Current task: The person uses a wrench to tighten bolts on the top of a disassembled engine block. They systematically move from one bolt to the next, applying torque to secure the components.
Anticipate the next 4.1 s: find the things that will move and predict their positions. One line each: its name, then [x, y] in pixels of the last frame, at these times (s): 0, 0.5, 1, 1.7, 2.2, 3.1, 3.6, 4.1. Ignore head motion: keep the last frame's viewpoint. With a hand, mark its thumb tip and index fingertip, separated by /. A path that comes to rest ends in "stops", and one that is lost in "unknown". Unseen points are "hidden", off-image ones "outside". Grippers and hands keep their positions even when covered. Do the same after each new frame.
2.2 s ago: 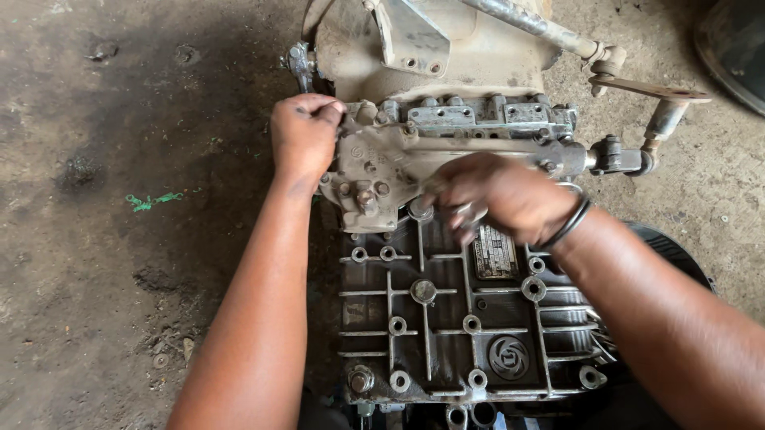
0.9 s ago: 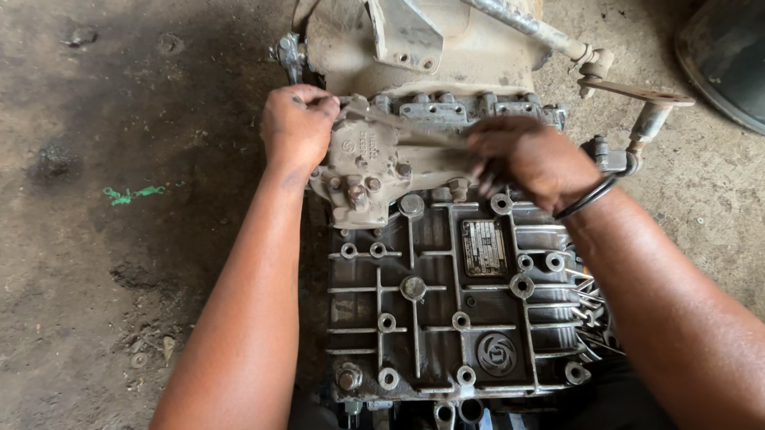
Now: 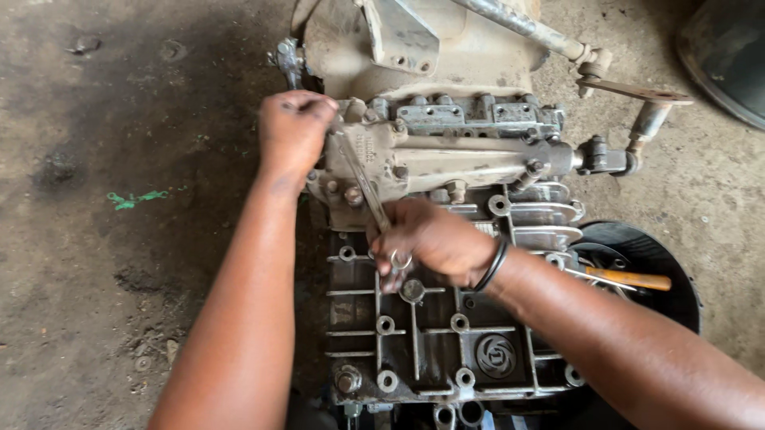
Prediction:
metal ring wrench: [366, 186] [364, 189] [378, 180] [364, 187] [390, 172] [407, 160] [387, 169] [376, 180]
right hand: [382, 239]/[372, 231] [374, 256]/[370, 245] [411, 232]/[401, 230] [372, 255]/[382, 254] [425, 211]/[413, 206] [451, 179]/[436, 174] [431, 204]/[414, 201] [404, 225]/[388, 221]

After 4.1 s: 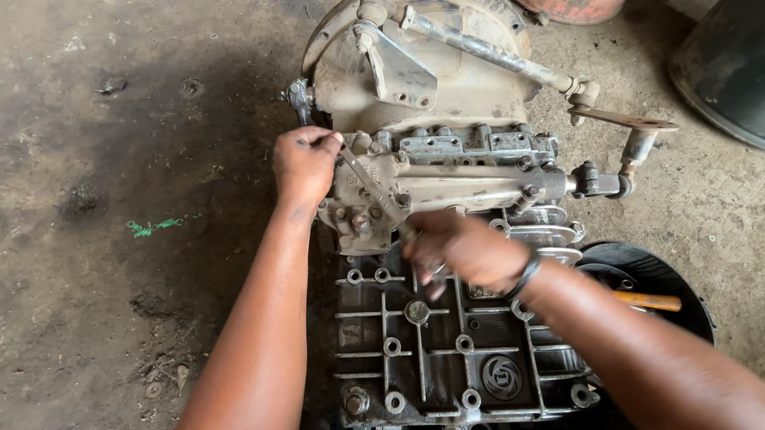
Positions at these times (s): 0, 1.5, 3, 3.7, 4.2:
metal ring wrench: [385, 203] [405, 199] [445, 166] [413, 208] [442, 198]
left hand: [339, 134]/[337, 135] [340, 144]/[338, 143] [361, 146]/[356, 146] stops
right hand: [412, 246]/[397, 242] [441, 237]/[427, 228] [494, 181]/[496, 178] [450, 245]/[443, 242] [489, 231]/[479, 226]

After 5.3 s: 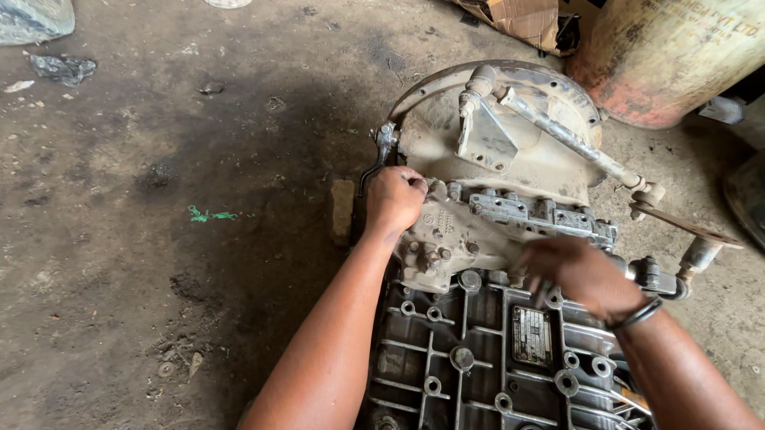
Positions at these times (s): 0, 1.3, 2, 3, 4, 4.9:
metal ring wrench: [488, 236] [445, 252] [491, 249] [514, 217] [484, 245] [508, 237]
left hand: [425, 182]/[421, 179] [426, 181]/[421, 181] [435, 185]/[433, 185] [436, 190]/[435, 188] [450, 189]/[446, 186] [442, 182]/[441, 184]
right hand: [520, 260]/[516, 259] [452, 306]/[444, 307] [531, 289]/[513, 276] [571, 226]/[562, 230] [496, 291]/[496, 282] [551, 267]/[538, 262]

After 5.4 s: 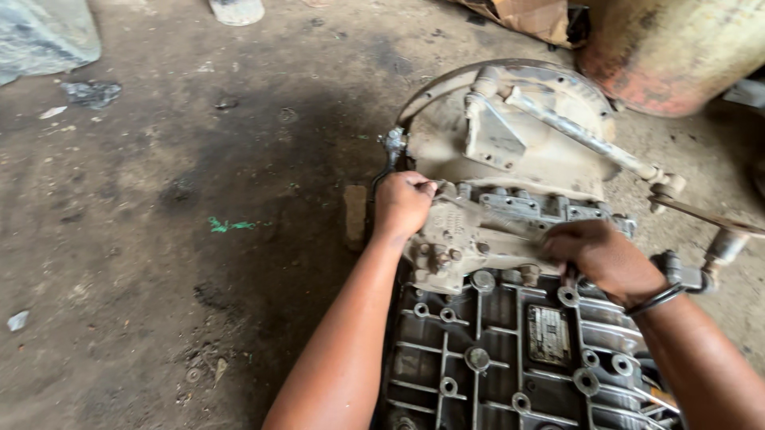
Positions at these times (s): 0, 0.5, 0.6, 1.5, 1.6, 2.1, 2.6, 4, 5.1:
metal ring wrench: [502, 227] [498, 219] [479, 234] [446, 249] [452, 247] [443, 246] [444, 246] [447, 245] [485, 221]
left hand: [436, 183]/[429, 183] [426, 182]/[425, 182] stops
right hand: [547, 249]/[541, 249] [541, 241]/[529, 240] [518, 264]/[502, 260] [465, 295]/[454, 282] [455, 297]/[445, 293] [451, 292]/[443, 292] [445, 294]/[432, 283] [463, 291]/[450, 282] [531, 245]/[509, 243]

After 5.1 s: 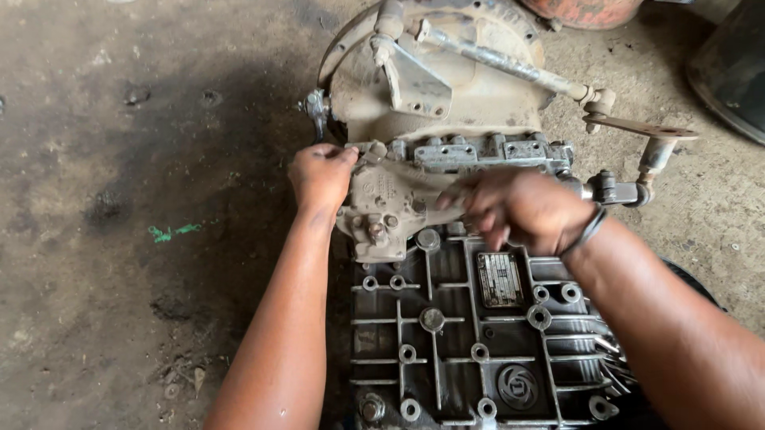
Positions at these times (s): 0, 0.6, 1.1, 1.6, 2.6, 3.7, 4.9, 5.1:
metal ring wrench: [424, 186] [419, 194] [392, 214] [433, 181] [400, 206] [452, 160] [394, 226] [422, 212]
left hand: [353, 152]/[348, 157] [356, 151]/[349, 155] [358, 149]/[350, 155] [351, 155]/[347, 159] [354, 149]/[348, 148] [378, 148]/[371, 146] stops
right hand: [470, 206]/[450, 207] [447, 216]/[445, 233] [397, 253]/[391, 256] [474, 183]/[456, 194] [414, 238]/[412, 248] [508, 147]/[501, 148] [395, 281]/[380, 261] [466, 247]/[437, 223]

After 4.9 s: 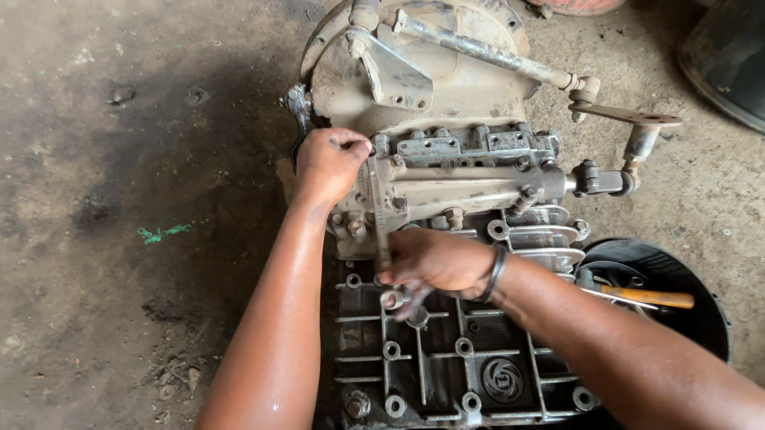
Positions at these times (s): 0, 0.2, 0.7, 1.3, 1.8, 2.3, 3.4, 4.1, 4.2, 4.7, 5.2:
metal ring wrench: [380, 223] [408, 208] [383, 216] [392, 214] [382, 223] [379, 230] [381, 224] [441, 178] [417, 206] [440, 182] [438, 194]
right hand: [381, 279]/[367, 259] [452, 243]/[424, 219] [412, 265]/[413, 280] [419, 257]/[395, 239] [397, 274]/[382, 259] [383, 280]/[361, 260] [388, 273]/[364, 259] [473, 192]/[462, 189] [450, 232]/[427, 218] [473, 199]/[459, 196] [473, 208]/[455, 193]

